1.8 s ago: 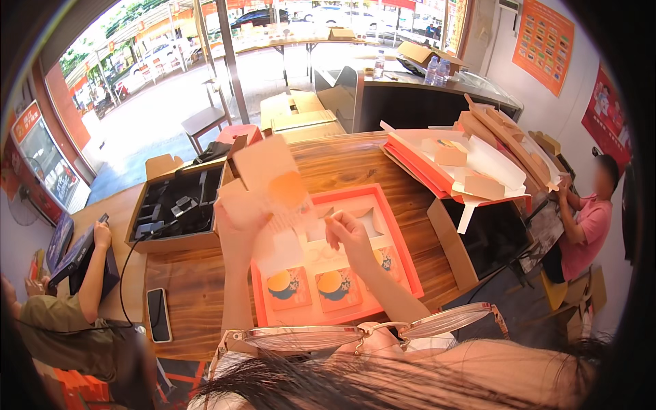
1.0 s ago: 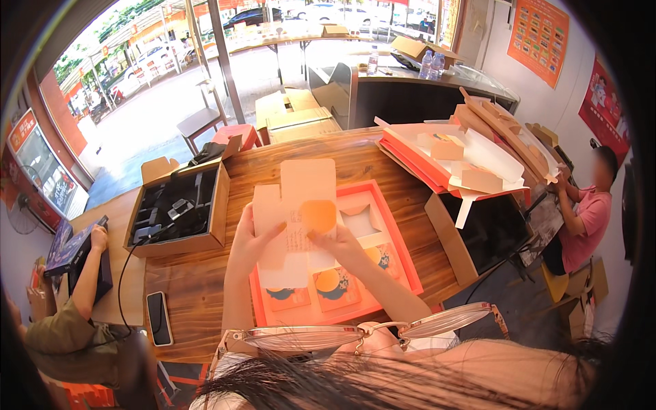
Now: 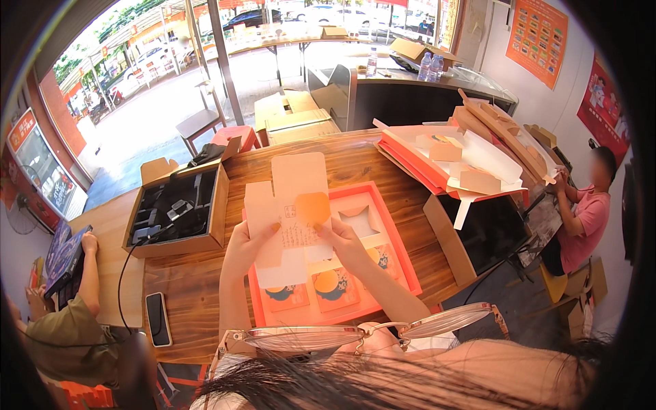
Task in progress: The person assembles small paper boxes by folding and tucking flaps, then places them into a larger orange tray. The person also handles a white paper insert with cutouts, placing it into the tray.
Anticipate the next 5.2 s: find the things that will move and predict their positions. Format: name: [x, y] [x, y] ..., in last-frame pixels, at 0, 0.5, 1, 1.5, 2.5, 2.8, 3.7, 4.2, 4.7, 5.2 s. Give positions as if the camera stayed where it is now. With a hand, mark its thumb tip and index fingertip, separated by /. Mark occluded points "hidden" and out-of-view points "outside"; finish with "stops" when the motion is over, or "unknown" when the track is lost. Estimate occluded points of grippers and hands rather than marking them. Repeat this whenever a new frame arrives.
small peach paper box with moon print: [289, 213] [288, 216] [283, 212] [283, 213] [285, 215] [285, 215] [288, 212] [297, 214] [296, 212] [438, 133]
left hand: [273, 226]/[277, 222] [273, 226]/[277, 221] [269, 222]/[273, 217] [270, 225]/[273, 219] [272, 223]/[274, 216] [272, 223]/[273, 215] [272, 218]/[268, 211] [280, 219]/[273, 212] [275, 215]/[263, 204] [272, 214]/[263, 201]
right hand: [319, 225]/[306, 220] [315, 229]/[305, 227] [315, 227]/[304, 217] [315, 226]/[304, 216] [314, 227]/[304, 218] [314, 228]/[304, 220] [316, 225]/[307, 219] [320, 226]/[315, 224] [323, 221]/[318, 221] [457, 155]/[449, 151]

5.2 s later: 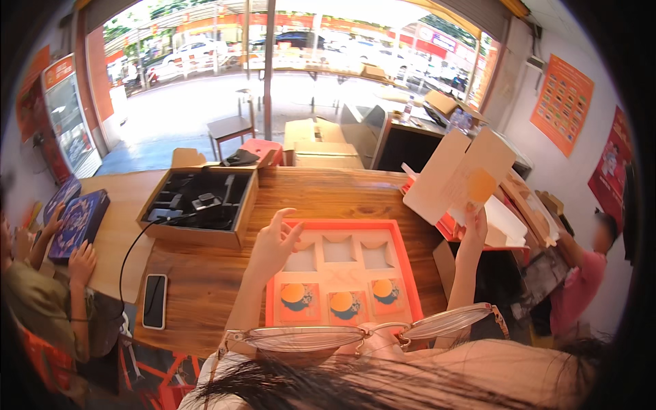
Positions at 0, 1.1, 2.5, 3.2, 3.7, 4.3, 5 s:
small peach paper box with moon print: [460, 180] [471, 203] [462, 199] stops
small peach paper box with moon print: [385, 294] [385, 294] [381, 292] [383, 290] [382, 289] [374, 253] [342, 236]
left hand: [303, 226]/[294, 213] [299, 233]/[296, 227] [308, 240]/[301, 234] [309, 245]/[302, 238] [311, 249]/[305, 241] [326, 266]/[317, 228] [319, 257]/[319, 215]
right hand: [470, 202]/[464, 199] [491, 212]/[490, 208] [369, 295]/[374, 270] [391, 315]/[385, 275] [391, 308]/[382, 275] [376, 278]/[381, 237] [342, 250]/[350, 217]

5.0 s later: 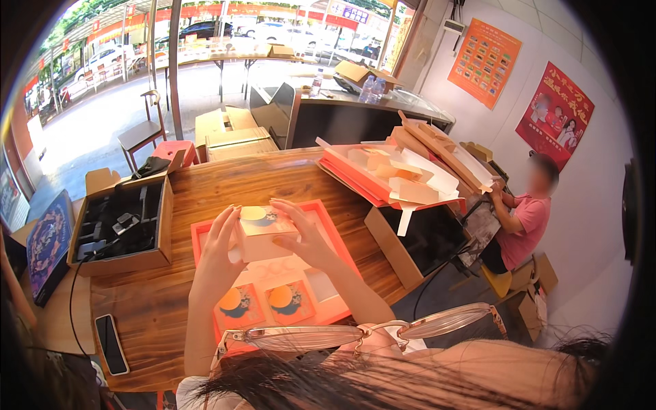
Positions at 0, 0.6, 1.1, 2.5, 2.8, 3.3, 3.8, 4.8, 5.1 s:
small peach paper box with moon print: [264, 232] [261, 223] [264, 231] [247, 230] stops
left hand: [251, 255]/[240, 210] [248, 248]/[230, 210] [252, 261]/[239, 220] [249, 259]/[244, 214] [244, 258]/[244, 213] [244, 259]/[250, 217] [244, 259]/[252, 218] [241, 263]/[227, 209] [244, 263]/[225, 208]
right hand: [272, 242]/[274, 205] [274, 227]/[273, 207] [273, 225]/[274, 211] [260, 253]/[267, 210] [260, 255]/[267, 210] [263, 255]/[279, 205] [261, 250]/[276, 206] [293, 213]/[288, 219] [292, 214]/[284, 218]

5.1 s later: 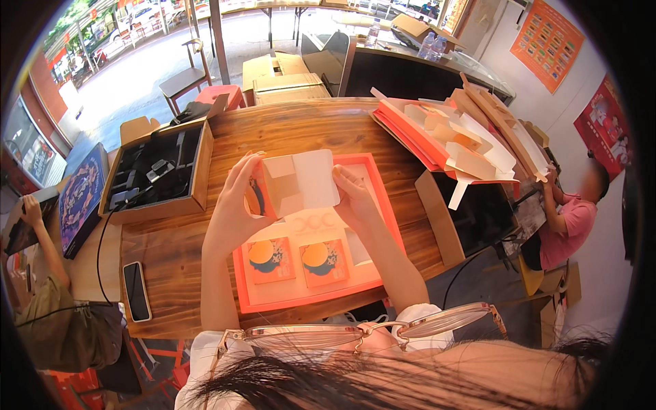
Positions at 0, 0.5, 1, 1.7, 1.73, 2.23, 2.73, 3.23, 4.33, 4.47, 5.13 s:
small peach paper box with moon print: [279, 188] [281, 186] [278, 192] [277, 198] [278, 198] [276, 200] [273, 188] [264, 185] [276, 165] [281, 161] [275, 182]
left hand: [278, 218]/[262, 157] [280, 218]/[264, 156] [267, 190]/[259, 167] [257, 175]/[251, 185] [257, 175]/[250, 186] [254, 175]/[253, 189] [248, 176]/[245, 180] [228, 171]/[230, 180] [231, 170]/[234, 165] [237, 170]/[237, 157] [259, 180]/[243, 149]
right hand: [337, 168]/[328, 171] [338, 167]/[327, 167] [333, 174]/[327, 177] [328, 178]/[323, 183] [328, 179]/[323, 183] [324, 179]/[321, 183] [299, 212]/[292, 186] [303, 206]/[300, 204] [305, 197]/[299, 187] [310, 192]/[304, 183] [318, 186]/[312, 175]

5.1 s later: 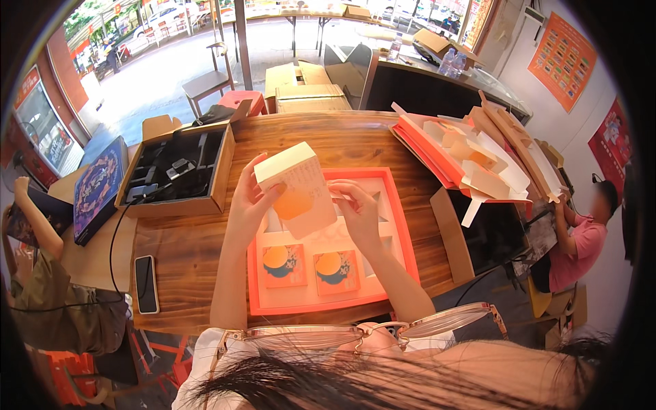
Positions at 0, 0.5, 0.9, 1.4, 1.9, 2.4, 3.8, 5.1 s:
small peach paper box with moon print: [295, 190] [303, 195] [312, 182] [298, 186] [291, 190] stops
left hand: [281, 187]/[266, 156] [290, 192]/[279, 162] [319, 213]/[290, 161] [308, 214]/[289, 162] [305, 217]/[306, 173] [304, 220]/[310, 174] [280, 216]/[274, 159] [273, 213]/[283, 165]
right hand: [337, 197]/[331, 185] [328, 204]/[332, 168] [317, 213]/[337, 186] [329, 207]/[331, 179] [320, 211]/[330, 176] [326, 210]/[334, 173] [353, 186]/[346, 188] [345, 186]/[344, 183]

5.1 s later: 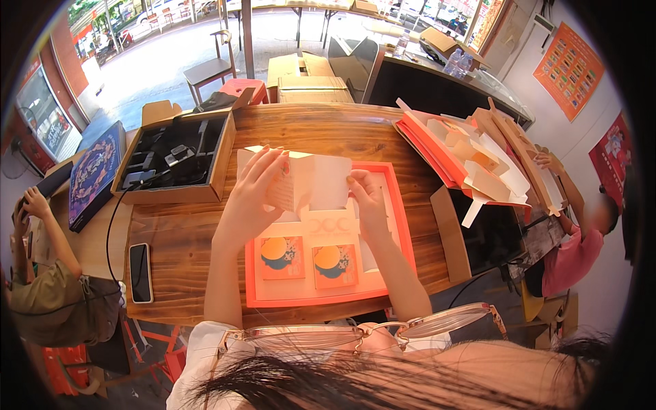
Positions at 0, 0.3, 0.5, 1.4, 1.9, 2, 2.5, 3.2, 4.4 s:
small peach paper box with moon print: [295, 181] [303, 191] [307, 193] [306, 181] [312, 177] [314, 177] [310, 178] [306, 179] [477, 131]
left hand: [273, 203]/[287, 155] [284, 212]/[303, 168] [287, 216]/[306, 171] [297, 209]/[291, 157] [305, 210]/[294, 155] [308, 210]/[299, 158] [297, 194]/[305, 177] [295, 195]/[297, 194] [279, 181]/[279, 160]
right hand: [348, 180]/[347, 177] [331, 194]/[344, 178] [336, 191]/[344, 179] [329, 208]/[325, 183] [333, 208]/[337, 206] [335, 207]/[340, 206] [348, 196]/[370, 182] [328, 195]/[327, 185] [498, 169]/[499, 158]

